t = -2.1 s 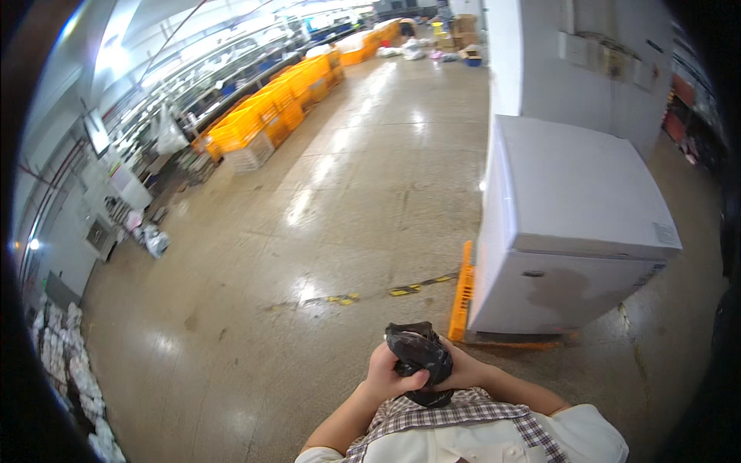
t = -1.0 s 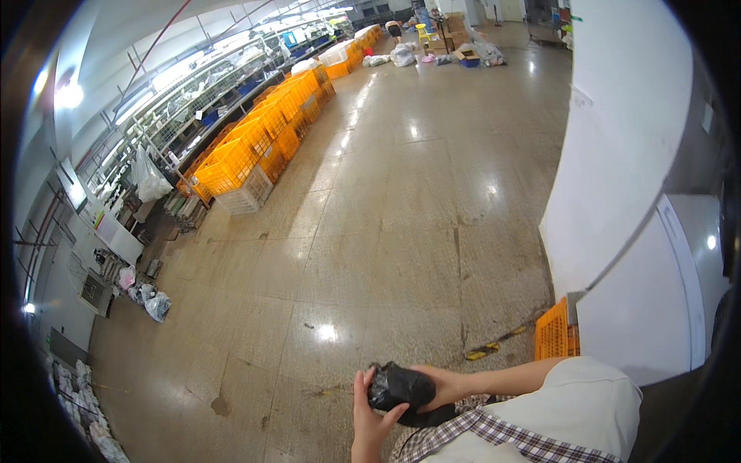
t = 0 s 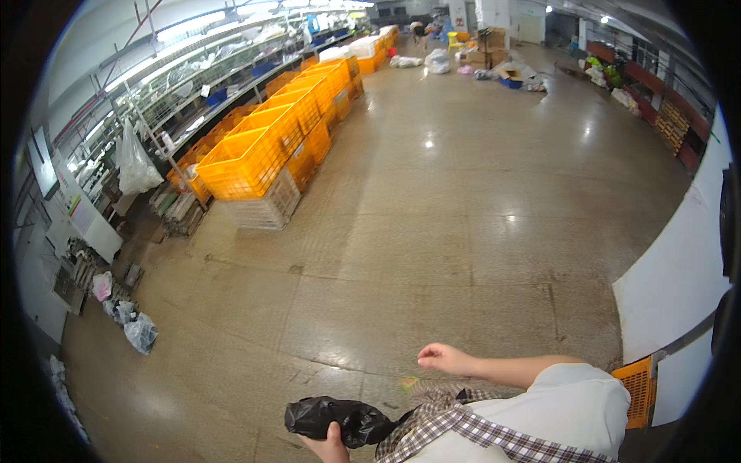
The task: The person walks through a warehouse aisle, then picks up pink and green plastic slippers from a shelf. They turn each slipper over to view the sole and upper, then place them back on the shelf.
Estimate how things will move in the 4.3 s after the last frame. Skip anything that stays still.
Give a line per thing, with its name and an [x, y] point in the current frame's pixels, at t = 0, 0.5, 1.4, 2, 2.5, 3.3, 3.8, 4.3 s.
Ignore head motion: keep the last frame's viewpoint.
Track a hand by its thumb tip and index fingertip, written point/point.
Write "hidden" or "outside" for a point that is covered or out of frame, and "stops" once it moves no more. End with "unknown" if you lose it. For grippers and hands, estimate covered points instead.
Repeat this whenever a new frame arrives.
black plastic bag bundle: [336, 420] [202, 351] [146, 246] [148, 201] [157, 178] [196, 125] [206, 114] hidden
left hand: [339, 420]/[304, 410] [199, 348]/[187, 357] [148, 244]/[141, 249] [149, 199]/[144, 202] [156, 177]/[152, 177] [196, 123]/[193, 123] [206, 111]/[200, 112] [212, 109]/[210, 109]
right hand: [420, 363]/[418, 359] [275, 321]/[276, 319] [207, 229]/[210, 229] [218, 225]/[222, 226] [184, 179]/[186, 180] [226, 180]/[227, 182] [245, 140]/[247, 141] [262, 143]/[264, 145]

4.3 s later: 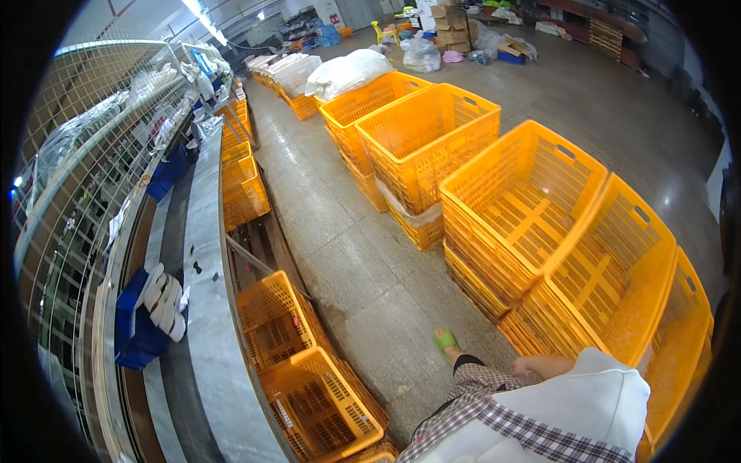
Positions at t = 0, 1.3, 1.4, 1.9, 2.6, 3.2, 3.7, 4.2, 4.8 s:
left hand: outside [270, 152]/[267, 150] [268, 146]/[262, 139] [250, 102]/[249, 104] [276, 77]/[274, 80] [292, 69]/[295, 65] [316, 63]/[317, 62] [327, 63]/[328, 65] [331, 56]/[330, 58]
right hand: [513, 377]/[514, 375] [347, 185]/[354, 187] [316, 165]/[325, 169] [248, 111]/[245, 113] [272, 80]/[272, 81] [298, 68]/[294, 70] [319, 54]/[316, 57] [338, 51]/[338, 52] [361, 61]/[364, 63]

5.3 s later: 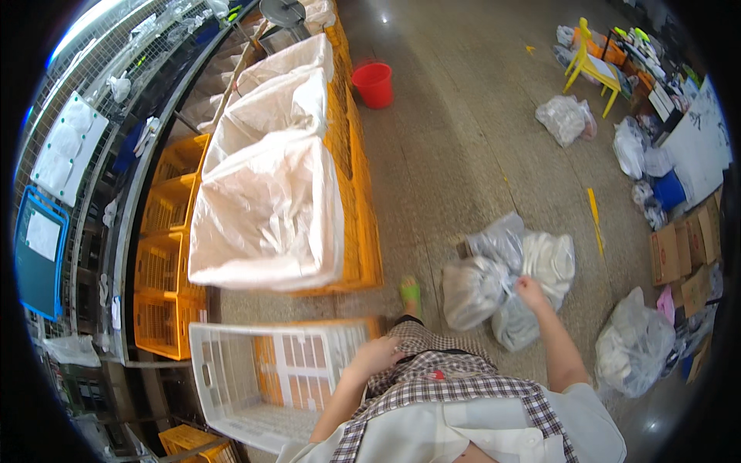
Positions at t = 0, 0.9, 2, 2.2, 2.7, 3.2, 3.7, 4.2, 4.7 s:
left hand: [404, 353]/[399, 342] [390, 109]/[390, 111] [377, 16]/[376, 19] [370, 11]/[369, 15] outside/[353, 0] outside outside outside outside
right hand: [517, 286]/[516, 285] [463, 149]/[466, 154] [450, 52]/[452, 56] [425, 18]/[425, 21] [410, 20]/[413, 22] [389, 1]/[391, 2] outside outside outside

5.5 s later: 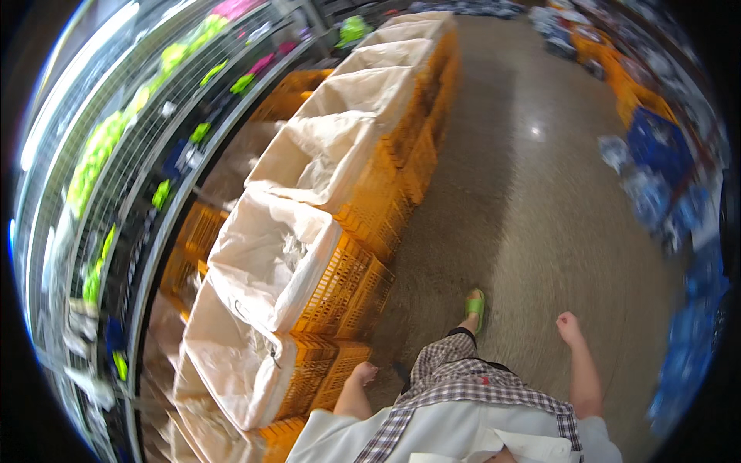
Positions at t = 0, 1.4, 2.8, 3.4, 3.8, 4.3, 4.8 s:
left hand: [378, 371]/[378, 375] [461, 85]/[460, 89] [459, 16]/[459, 17] [421, 14]/[419, 17] [393, 20]/[391, 23] [375, 28]/[375, 32] [363, 38]/[364, 41]
right hand: [560, 321]/[559, 322] [545, 101]/[547, 104] [505, 30]/[506, 31] [433, 15]/[433, 17] [403, 22]/[404, 24] [347, 27]/[345, 30] [292, 48]/[293, 51]

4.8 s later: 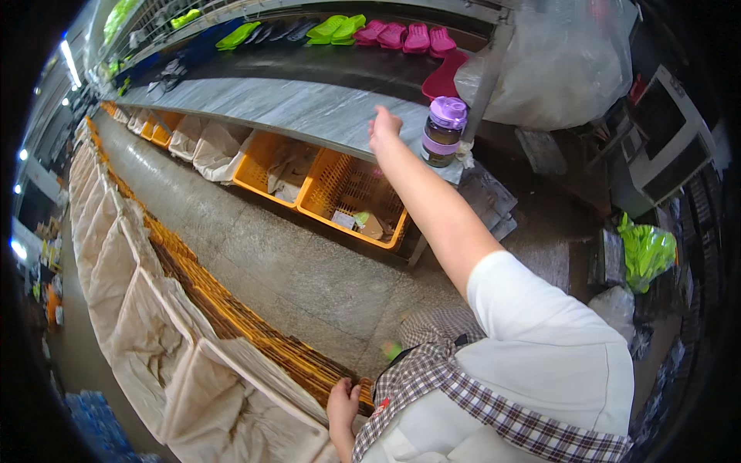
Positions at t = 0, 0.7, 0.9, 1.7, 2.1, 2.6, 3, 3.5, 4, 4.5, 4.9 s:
pink slipper sole stack: [441, 83] [447, 79] [456, 80] [179, 76] [160, 69] [162, 78] stops
pink slipper sole: [447, 72] [450, 70] [457, 71] [183, 67] [164, 62] [166, 70] [171, 68] [168, 71] [170, 68] [177, 59] [172, 59]
left hand: [358, 388]/[350, 383] [271, 280]/[268, 278] [258, 263]/[258, 260] [181, 233]/[183, 239] [161, 200]/[164, 206] [164, 199]/[167, 205] [164, 197]/[167, 203] [164, 200]/[167, 204] [173, 226]/[175, 237] [165, 201]/[166, 210] [159, 200]/[159, 207]
right hand: [376, 106]/[383, 113] [462, 94]/[461, 106] [463, 91]/[464, 97] [208, 73]/[208, 77] [176, 67]/[176, 69] [176, 78]/[177, 80] [182, 74]/[183, 78] [179, 76]/[180, 79] [184, 71]/[182, 72] [189, 49]/[190, 53] [181, 64]/[182, 68]

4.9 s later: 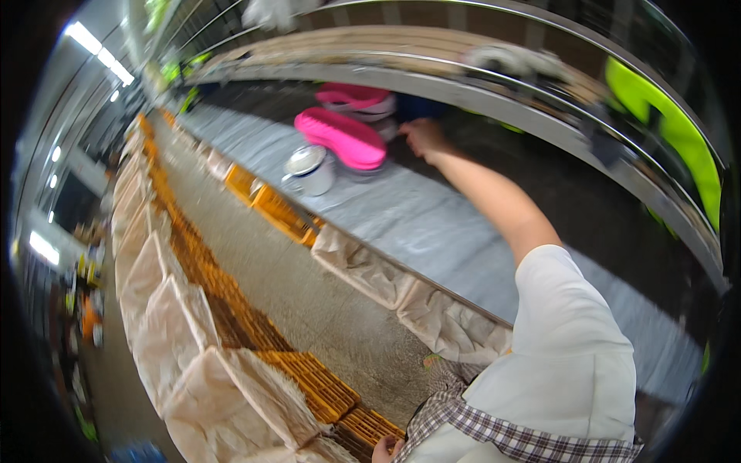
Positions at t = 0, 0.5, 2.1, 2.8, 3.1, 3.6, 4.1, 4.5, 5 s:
pair of pink slipper soles: [705, 250] [705, 250] [705, 239] [713, 264] hidden outside hidden hidden hidden
left hand: [395, 433]/[389, 434] [413, 439]/[406, 431] outside outside outside outside outside unknown
right hand: [400, 124]/[403, 136] [599, 344]/[598, 331] [698, 257]/[703, 245] [715, 270]/[716, 269] [710, 312]/[711, 307] outside/[631, 446] unknown

